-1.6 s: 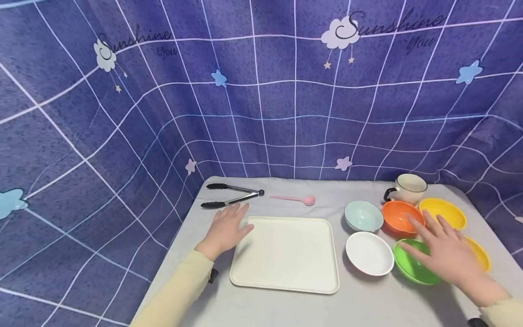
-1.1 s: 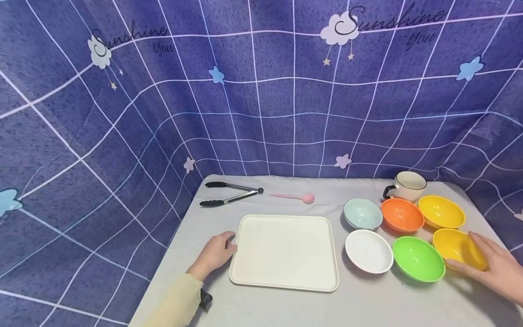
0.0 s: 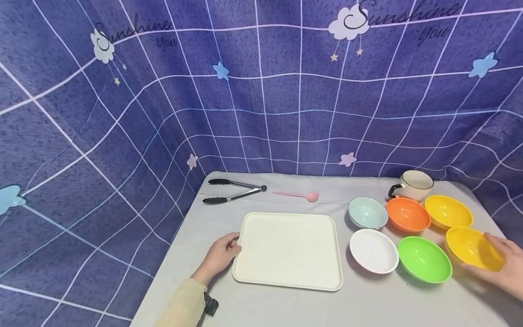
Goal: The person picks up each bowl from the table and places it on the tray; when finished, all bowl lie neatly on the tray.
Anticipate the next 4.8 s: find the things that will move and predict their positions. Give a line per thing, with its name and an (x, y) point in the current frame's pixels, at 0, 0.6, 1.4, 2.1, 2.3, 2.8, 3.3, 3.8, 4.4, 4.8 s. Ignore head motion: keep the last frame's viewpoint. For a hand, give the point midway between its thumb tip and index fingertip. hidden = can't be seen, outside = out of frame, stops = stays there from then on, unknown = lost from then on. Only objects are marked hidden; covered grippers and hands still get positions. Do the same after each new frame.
yellow plastic bowl: (474, 250) (486, 244) (432, 222) (357, 214) (337, 213) (293, 220) (262, 221) (252, 220) stops
right hand: (470, 247) (481, 241) (427, 222) (351, 214) (331, 214) (289, 220) (260, 221) (248, 220) (290, 210) (369, 204)

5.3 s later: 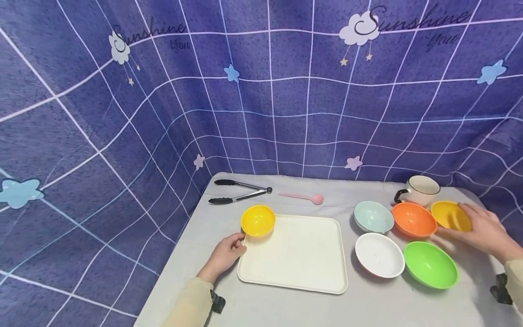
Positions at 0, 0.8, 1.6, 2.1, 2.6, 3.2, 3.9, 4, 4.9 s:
yellow plastic bowl: (454, 218) (454, 218) (478, 216) (459, 212) (414, 211) (351, 217) (286, 250) (282, 254) (251, 264)
right hand: (445, 215) (453, 217) (474, 217) (455, 212) (407, 211) (345, 217) (282, 250) (278, 255) (245, 264)

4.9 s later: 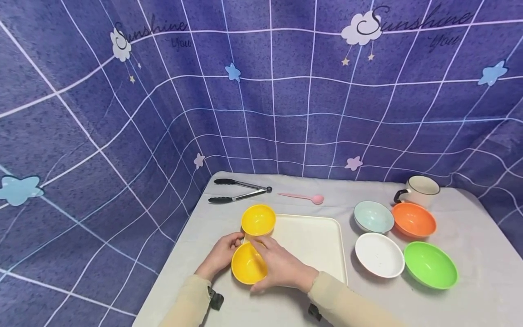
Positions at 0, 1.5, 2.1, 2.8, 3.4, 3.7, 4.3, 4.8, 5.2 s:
green plastic bowl: (431, 265) (431, 263) (429, 263) (438, 252) (433, 247) (417, 237) (363, 222) (322, 221) (299, 221)
right hand: (245, 263) (414, 258) (418, 262) (430, 251) (425, 245) (410, 236) (355, 221) (316, 221) (294, 222)

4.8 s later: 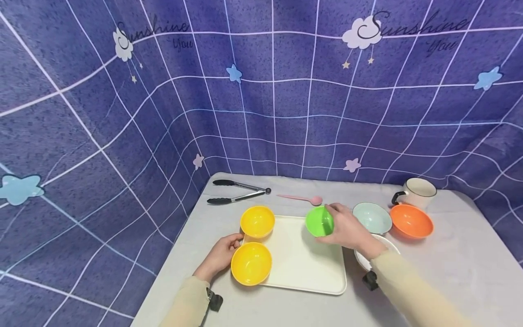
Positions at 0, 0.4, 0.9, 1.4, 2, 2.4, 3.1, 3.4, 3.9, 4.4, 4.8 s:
green plastic bowl: (321, 222) (298, 222) (289, 220) stops
orange plastic bowl: (412, 222) (412, 222) (412, 222) (412, 222) (412, 222) (410, 219) (413, 220) (419, 220) (417, 219) (391, 220) (351, 232)
right hand: (315, 222) (293, 223) (283, 221) (291, 217) (387, 212) (402, 219) (408, 221) (413, 220) (410, 218) (385, 220) (346, 232)

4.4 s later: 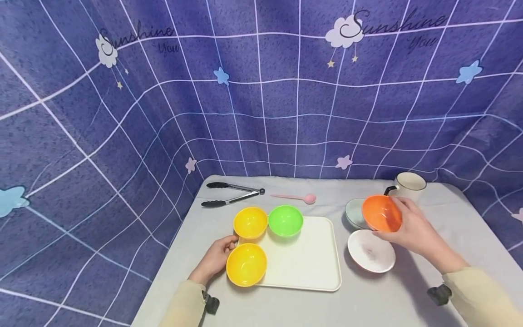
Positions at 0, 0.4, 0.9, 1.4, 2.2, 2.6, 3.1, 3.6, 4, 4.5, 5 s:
orange plastic bowl: (382, 214) (344, 229) (310, 256) (289, 265) (282, 267) stops
right hand: (376, 215) (339, 229) (304, 257) (284, 266) (276, 268) (299, 259) (361, 249) (365, 252) (366, 251) (368, 248) (362, 250)

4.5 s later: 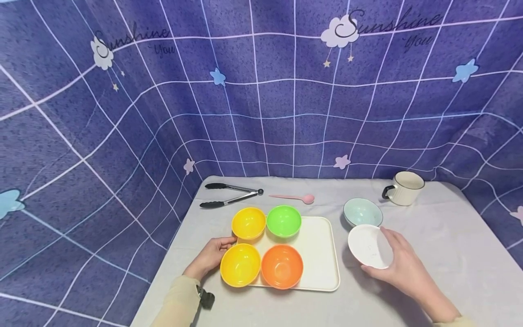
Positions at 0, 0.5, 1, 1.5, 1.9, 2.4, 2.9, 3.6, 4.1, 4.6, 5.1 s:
white bowl: (371, 247) (364, 249) (340, 257) (327, 266) stops
pale blue bowl: (363, 213) (363, 213) (363, 213) (363, 213) (363, 213) (363, 213) (361, 214) (360, 213) (359, 209) (352, 212) (328, 216)
right hand: (366, 247) (360, 250) (337, 258) (322, 268) (321, 269) (334, 249) (357, 214) (355, 212) (353, 208) (347, 212) (325, 215)

